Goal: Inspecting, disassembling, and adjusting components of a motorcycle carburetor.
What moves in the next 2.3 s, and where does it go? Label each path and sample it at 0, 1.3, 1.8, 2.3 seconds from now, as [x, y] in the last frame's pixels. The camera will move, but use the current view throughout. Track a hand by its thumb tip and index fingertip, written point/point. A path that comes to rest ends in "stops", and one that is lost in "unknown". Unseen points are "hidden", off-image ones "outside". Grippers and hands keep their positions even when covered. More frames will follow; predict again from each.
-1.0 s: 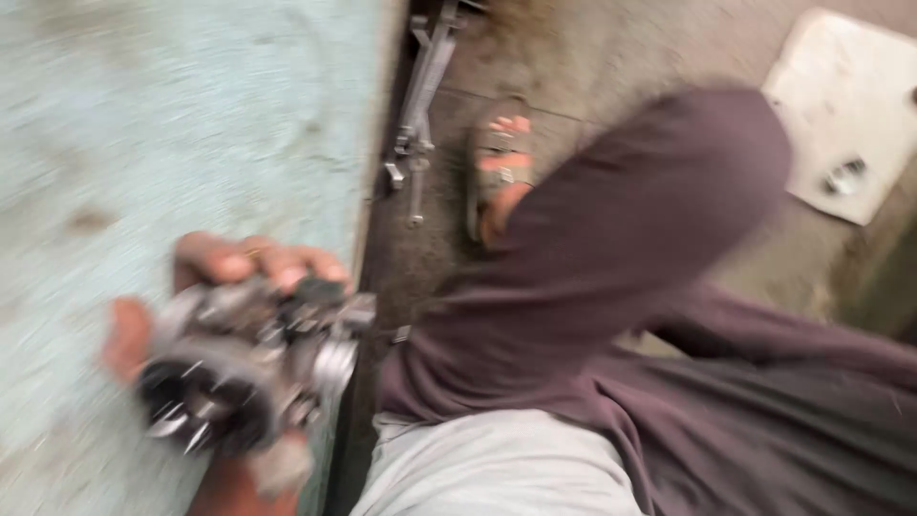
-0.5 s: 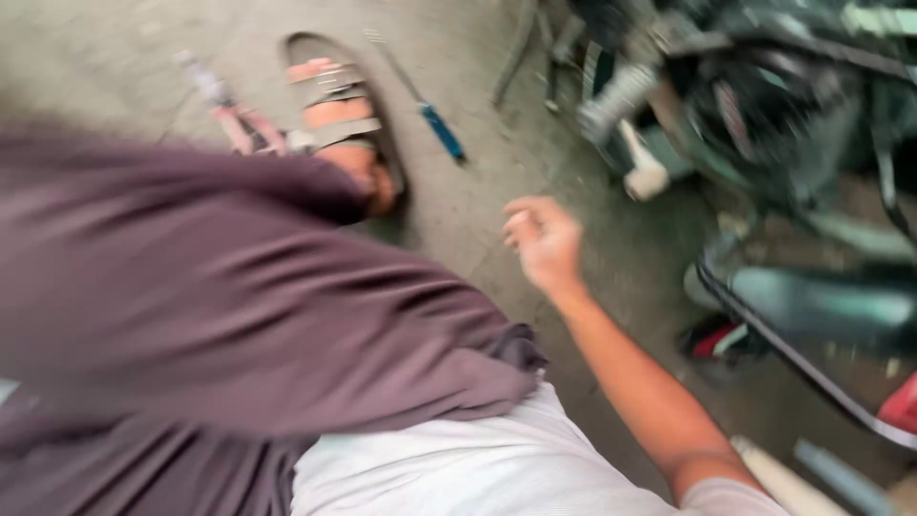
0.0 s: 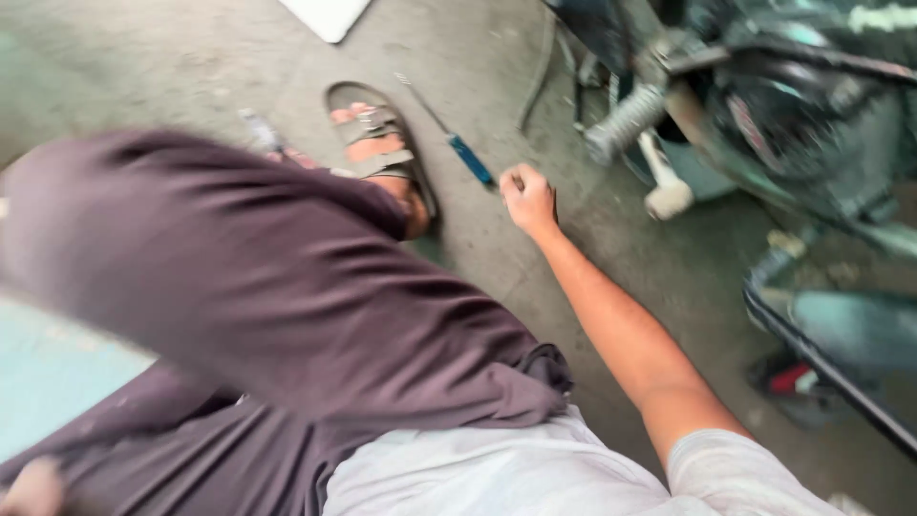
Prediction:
metal motorcycle carburetor: hidden [149, 455] [167, 360] [181, 284]
left hand: [207, 183]/[229, 178] [45, 499]/[85, 441] unknown

